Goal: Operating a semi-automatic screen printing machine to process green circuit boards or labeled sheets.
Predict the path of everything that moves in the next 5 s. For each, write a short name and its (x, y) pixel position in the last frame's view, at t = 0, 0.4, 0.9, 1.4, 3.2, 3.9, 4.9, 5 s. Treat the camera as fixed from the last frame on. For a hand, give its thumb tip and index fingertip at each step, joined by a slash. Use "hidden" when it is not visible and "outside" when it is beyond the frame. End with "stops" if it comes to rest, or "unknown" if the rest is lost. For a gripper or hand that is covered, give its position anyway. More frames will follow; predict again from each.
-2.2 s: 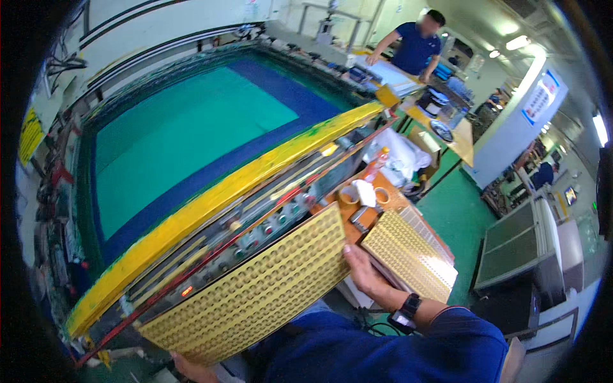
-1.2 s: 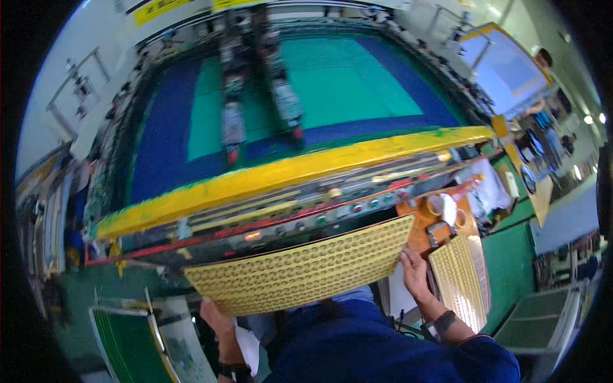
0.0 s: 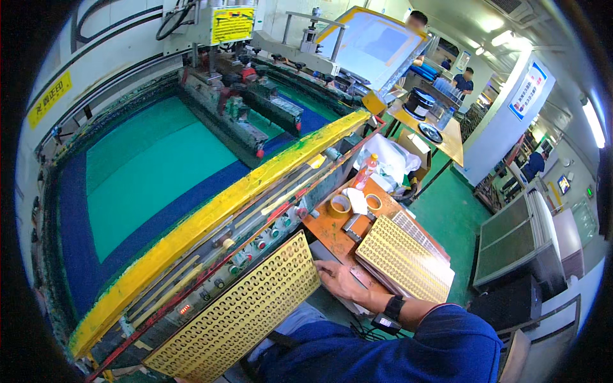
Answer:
patterned circuit board panel: (244, 312) (243, 313) (243, 315) (227, 314) (331, 115) (140, 165) (153, 181) (153, 182)
green coated circuit board: hidden hidden hidden (159, 185) (121, 200) hidden hidden hidden
left hand: (187, 365)/(175, 359) (187, 366)/(176, 360) (189, 370)/(178, 364) outside/(161, 376) (59, 273)/(59, 268) unknown
right hand: (321, 274)/(315, 265) (319, 272)/(313, 264) (317, 274)/(311, 267) (310, 262)/(308, 259) (420, 142)/(420, 136) (248, 102)/(245, 100) (246, 120)/(245, 120) (247, 119)/(246, 119)

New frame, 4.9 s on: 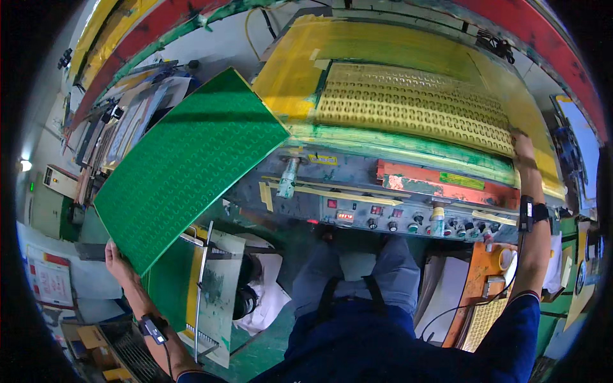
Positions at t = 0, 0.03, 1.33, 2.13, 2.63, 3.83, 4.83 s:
green coated circuit board: (187, 168) (186, 169) (190, 167) (187, 170) (164, 188) (142, 306) (141, 304)
left hand: (112, 244)/(114, 239) (112, 244)/(115, 239) (115, 243)/(118, 238) (115, 247)/(116, 241) (116, 264)/(119, 260) (150, 376)/(139, 362) (160, 374)/(153, 364)
right hand: (508, 126)/(505, 123) (509, 126)/(507, 123) (513, 126)/(511, 127) (507, 119)/(509, 114) (277, 87)/(272, 97) (167, 232)/(164, 229) (150, 260)/(141, 252)

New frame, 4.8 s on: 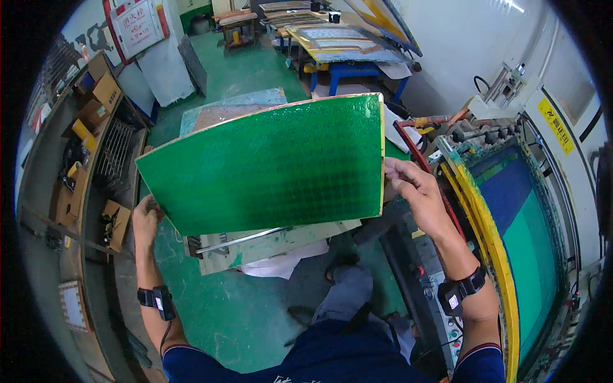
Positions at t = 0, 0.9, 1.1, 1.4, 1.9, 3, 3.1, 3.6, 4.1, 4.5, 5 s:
green coated circuit board: (268, 165) (273, 139) (274, 142) (271, 139) (257, 125) (258, 151) (259, 154) (283, 172) hidden hidden hidden
left hand: (151, 210)/(156, 196) (146, 194)/(149, 174) (147, 192)/(152, 175) (147, 189)/(149, 172) (155, 187)/(145, 161) (167, 194)/(156, 173) (168, 193)/(158, 174) (223, 195)/(225, 182) (487, 192)/(488, 183) (504, 192)/(504, 185) (502, 194)/(502, 188)
right hand: (398, 183)/(388, 163) (414, 142)/(407, 123) (415, 142)/(408, 124) (413, 143)/(409, 125) (400, 134)/(401, 106) (351, 146)/(341, 121) (350, 148)/(340, 123) (373, 204)/(370, 188) (496, 331)/(507, 326) outside outside

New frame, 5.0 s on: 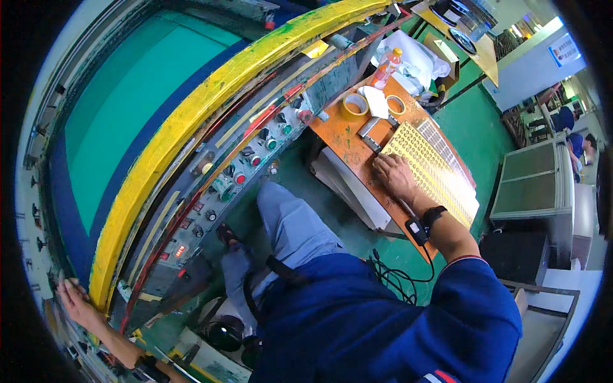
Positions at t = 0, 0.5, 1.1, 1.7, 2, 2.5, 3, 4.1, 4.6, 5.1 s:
patterned circuit board panel: hidden hidden (100, 161) (134, 121) (133, 136) (109, 169) (80, 200) (143, 126) (143, 125) (152, 124)
gold patterned circuit board: (431, 172) (435, 172) (398, 183) stops
left hand: (67, 281)/(63, 272) (69, 278)/(64, 269) (166, 319)/(163, 301) (75, 200)/(78, 201) (64, 211)/(65, 207) (65, 288)/(63, 275) (69, 338)/(63, 320) (86, 212)/(78, 201) (84, 212)/(75, 203) (92, 218)/(86, 215)
right hand: (380, 171)/(378, 160) (384, 171)/(378, 157) (328, 154)/(316, 141) (280, 55)/(276, 48) (219, 13)/(223, 16) outside/(184, 15) (229, 18)/(214, 6) (226, 16)/(227, 22) (225, 19)/(226, 25) (239, 15)/(242, 22)

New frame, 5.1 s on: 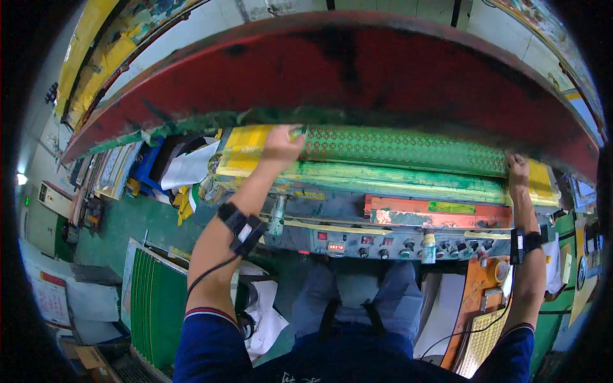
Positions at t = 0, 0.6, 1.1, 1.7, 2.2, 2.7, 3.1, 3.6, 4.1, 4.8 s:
patterned circuit board panel: (407, 149) (409, 144) (394, 127) (394, 127) (394, 127) hidden hidden hidden hidden hidden
gold patterned circuit board: (481, 341) (481, 341) (481, 341) (487, 356) (487, 356) (486, 362) (467, 362) (465, 325) (383, 307) (367, 300)
left hand: (298, 139)/(292, 129) (305, 145)/(300, 128) (260, 205)/(266, 189) (367, 307)/(378, 299) (378, 308)/(388, 300) (398, 306)/(405, 299) (445, 316)/(447, 316) (379, 262)/(387, 245) (260, 287)/(272, 278) (255, 277)/(262, 271)
right hand: (509, 149)/(507, 156) (507, 153)/(506, 156) (513, 228)/(520, 216) (468, 322)/(482, 316) (467, 327)/(473, 319) (462, 341)/(464, 340) (416, 346)/(421, 339) (487, 361)/(479, 351) (470, 321)/(467, 309) (443, 323)/(447, 319)

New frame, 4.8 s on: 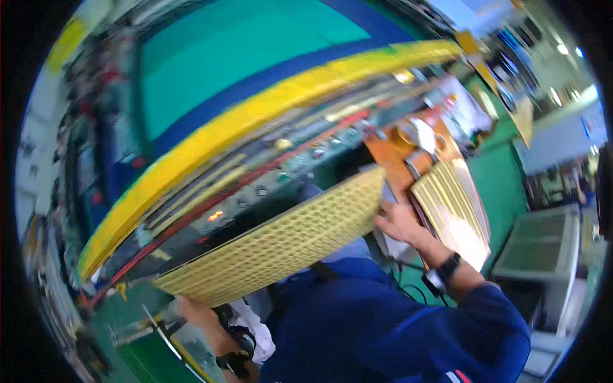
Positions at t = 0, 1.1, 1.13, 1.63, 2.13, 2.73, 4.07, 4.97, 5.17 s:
gold patterned circuit board: (283, 244) (277, 240) (276, 241) (272, 242) (268, 237) (269, 236) (272, 234) (445, 48) (436, 43)
left hand: (184, 293)/(188, 283) (174, 291)/(174, 279) (174, 291)/(174, 279) (166, 291)/(170, 276) (160, 286)/(164, 270) (163, 287)/(167, 272) (171, 289)/(172, 275) (112, 150)/(116, 147) (118, 136)/(119, 139)
right hand: (380, 217)/(381, 210) (412, 206)/(412, 201) (412, 205)/(412, 200) (407, 327)/(404, 320) (399, 343)/(397, 340) (401, 339)/(399, 338) (378, 214)/(377, 209) (509, 104)/(507, 103) (505, 102)/(506, 99)

